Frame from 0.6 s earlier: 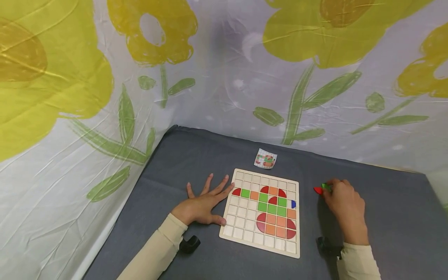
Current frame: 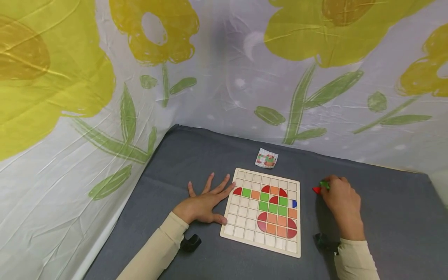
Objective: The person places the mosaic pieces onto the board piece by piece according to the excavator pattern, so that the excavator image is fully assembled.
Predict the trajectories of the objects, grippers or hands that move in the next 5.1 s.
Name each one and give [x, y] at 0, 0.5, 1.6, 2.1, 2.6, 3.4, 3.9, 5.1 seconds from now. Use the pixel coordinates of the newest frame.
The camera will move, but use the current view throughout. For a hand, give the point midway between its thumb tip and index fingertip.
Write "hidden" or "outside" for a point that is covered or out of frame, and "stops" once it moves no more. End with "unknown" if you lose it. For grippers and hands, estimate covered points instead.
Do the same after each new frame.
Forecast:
green square tile: [324, 184] [310, 181] [238, 199] stops
right hand: [317, 185] [305, 181] [238, 196] [235, 197] [234, 198] [240, 193] [281, 190] [326, 206]

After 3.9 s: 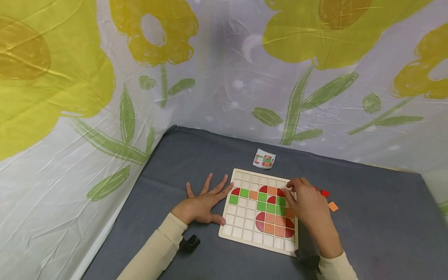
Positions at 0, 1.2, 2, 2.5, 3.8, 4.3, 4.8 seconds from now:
orange square tile: [333, 206] [331, 206] [327, 205] [325, 203] [235, 209] [230, 208] [230, 209]
right hand: [279, 190] [323, 205] [321, 204] [320, 206] [232, 207] [229, 207] [229, 208]

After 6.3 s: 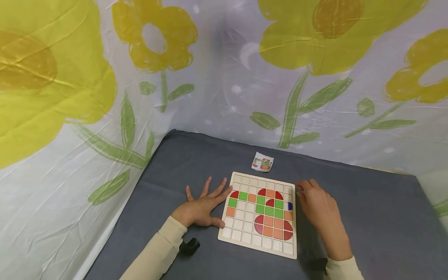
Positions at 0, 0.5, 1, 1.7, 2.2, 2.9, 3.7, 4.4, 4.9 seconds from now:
red quarter-circle tile: hidden [312, 192] [312, 191] [286, 194] [236, 218] [230, 221] stops
right hand: [290, 190] [305, 192] [306, 194] [280, 197] [233, 218] [227, 220] [226, 220] [236, 214] [278, 200]

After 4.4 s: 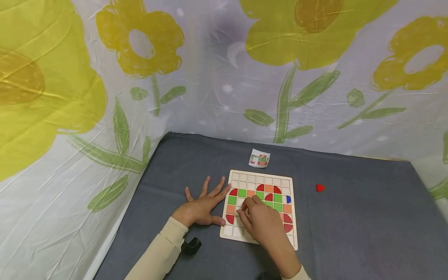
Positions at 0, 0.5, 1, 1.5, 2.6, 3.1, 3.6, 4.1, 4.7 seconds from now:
red quarter-circle tile: [320, 187] [320, 187] [320, 188] [320, 187] [311, 190] [276, 199] [246, 216] [240, 221] [238, 219]
right hand: [235, 211] [276, 195] [310, 187] [313, 187] [304, 191] [270, 200] [240, 216] [233, 220] [233, 219]

